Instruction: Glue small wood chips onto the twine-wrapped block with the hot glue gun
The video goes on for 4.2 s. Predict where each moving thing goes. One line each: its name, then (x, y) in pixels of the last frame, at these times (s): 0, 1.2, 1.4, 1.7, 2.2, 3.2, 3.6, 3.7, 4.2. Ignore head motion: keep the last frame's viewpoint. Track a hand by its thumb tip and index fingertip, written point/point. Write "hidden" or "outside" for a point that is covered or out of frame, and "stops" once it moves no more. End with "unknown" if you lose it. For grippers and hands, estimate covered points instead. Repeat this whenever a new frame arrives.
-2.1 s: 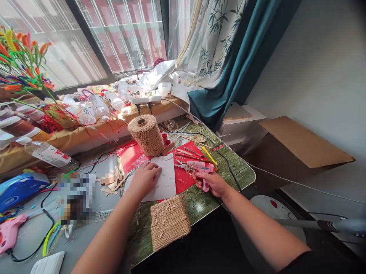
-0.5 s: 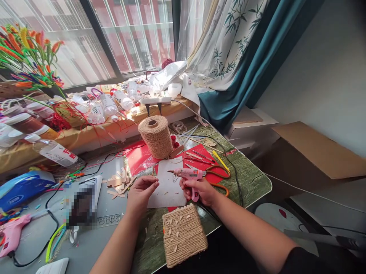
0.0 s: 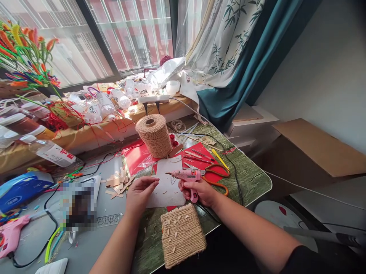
pink hot glue gun: (189, 177) (189, 177) (188, 177) (188, 177) (188, 177) (188, 177) (188, 180) (186, 182) (185, 183)
right hand: (184, 184)/(181, 184) (184, 185)/(179, 184) (183, 185)/(180, 184) (183, 185)/(181, 187) (183, 185)/(181, 187) (183, 185)/(181, 186) (182, 189)/(179, 191) (181, 191)/(180, 195) (178, 192)/(178, 194)

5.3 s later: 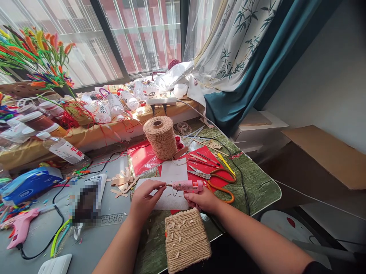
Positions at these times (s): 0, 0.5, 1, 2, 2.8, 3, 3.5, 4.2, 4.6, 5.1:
pink hot glue gun: (190, 186) (190, 186) (190, 186) (190, 187) (200, 173) (199, 175) (203, 176) stops
small wood chip: (166, 185) (166, 185) (166, 185) (166, 184) (165, 184) (169, 191) (190, 223) hidden hidden hidden
left hand: (163, 189)/(167, 185) (163, 188)/(166, 185) (163, 188)/(166, 185) (163, 187)/(165, 185) (161, 187)/(164, 185) (164, 194)/(170, 191) (182, 235)/(198, 234) (197, 234)/(200, 234) (190, 240)/(200, 234) (192, 244)/(203, 238)
right hand: (183, 196)/(176, 189) (184, 196)/(176, 188) (184, 196)/(175, 188) (184, 196)/(176, 187) (194, 177)/(194, 183) (193, 179)/(193, 185) (196, 179)/(196, 186) stops

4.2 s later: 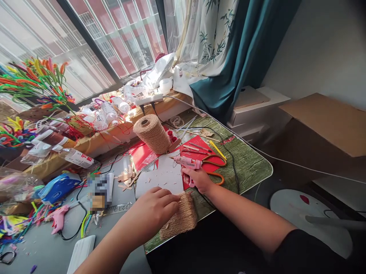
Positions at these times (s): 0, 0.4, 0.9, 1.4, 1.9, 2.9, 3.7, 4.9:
pink hot glue gun: (190, 164) (190, 164) (189, 164) (189, 164) (189, 164) (184, 166) (185, 164) (180, 167)
twine-wrapped block: (179, 215) (179, 215) (179, 215) (179, 215) (179, 215) (175, 213) (169, 207) (170, 207)
left hand: (176, 210)/(180, 210) (171, 215)/(180, 211) (172, 218)/(181, 213) (170, 218)/(178, 211) (172, 217)/(179, 211) (169, 237)/(161, 196) (164, 240)/(154, 191) (141, 183)/(145, 183)
right hand: (183, 169)/(184, 174) (182, 169)/(184, 174) (182, 169)/(184, 174) (182, 169)/(184, 174) (182, 169)/(183, 174) (179, 171)/(181, 175) (180, 170)/(181, 174) (175, 172)/(177, 175)

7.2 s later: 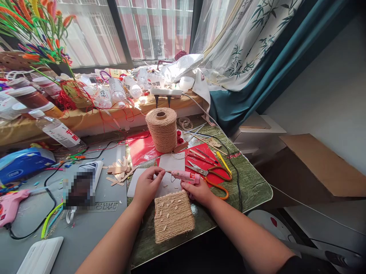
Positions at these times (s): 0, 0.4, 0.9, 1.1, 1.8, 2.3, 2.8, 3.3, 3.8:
pink hot glue gun: (188, 177) (188, 177) (187, 177) (188, 177) (188, 178) (190, 176) (193, 172) stops
small wood chip: (166, 171) (166, 171) (166, 171) (166, 172) (166, 171) (164, 170) (164, 192) (176, 223) hidden
left hand: (164, 171)/(165, 173) (164, 171)/(164, 173) (164, 171)/(165, 173) (163, 171)/(165, 173) (163, 171)/(165, 173) (162, 171)/(163, 173) (161, 195)/(164, 195) (172, 228)/(178, 228) (170, 249)/(185, 234)
right hand: (181, 184)/(175, 177) (181, 184)/(175, 176) (180, 184)/(173, 174) (180, 184)/(173, 174) (180, 184)/(173, 175) (182, 182)/(177, 176) (186, 178)/(186, 183) stops

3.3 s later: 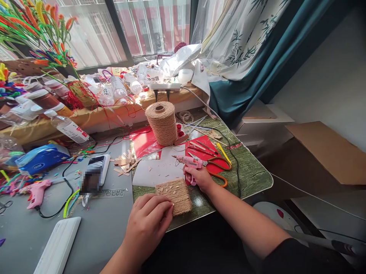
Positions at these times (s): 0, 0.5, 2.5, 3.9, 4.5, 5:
pink hot glue gun: (192, 163) (192, 163) (194, 161) (244, 149) (242, 151) (240, 152)
twine-wrapped block: (174, 198) (174, 198) (130, 181) (166, 192) stops
left hand: (169, 208)/(174, 208) (167, 224)/(180, 214) (131, 193)/(112, 170) (166, 205)/(150, 178) (166, 212)/(150, 180) (120, 184)/(125, 181)
right hand: (185, 168)/(183, 169) (185, 168)/(183, 170) (189, 166)/(187, 168) (236, 153)/(234, 148) unknown

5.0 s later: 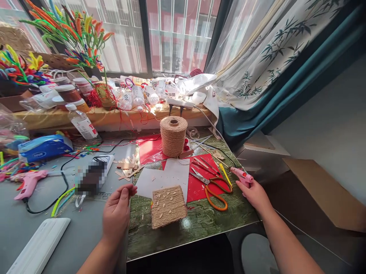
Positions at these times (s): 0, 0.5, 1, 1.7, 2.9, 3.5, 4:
pink hot glue gun: (242, 176) (248, 177) (249, 175) (248, 176) (183, 169) stops
small red flower with green stem: hidden hidden hidden (147, 134) (161, 163) stops
left hand: (126, 189)/(130, 186) (140, 139)/(140, 138) (141, 137)/(137, 138) (149, 134)/(147, 135) (159, 166)/(159, 166) stops
right hand: (238, 182)/(238, 176) (241, 179)/(240, 176) (241, 179)/(241, 176) (242, 178)/(240, 177) (178, 174)/(177, 174) (176, 175)/(176, 176) (176, 176)/(175, 178)

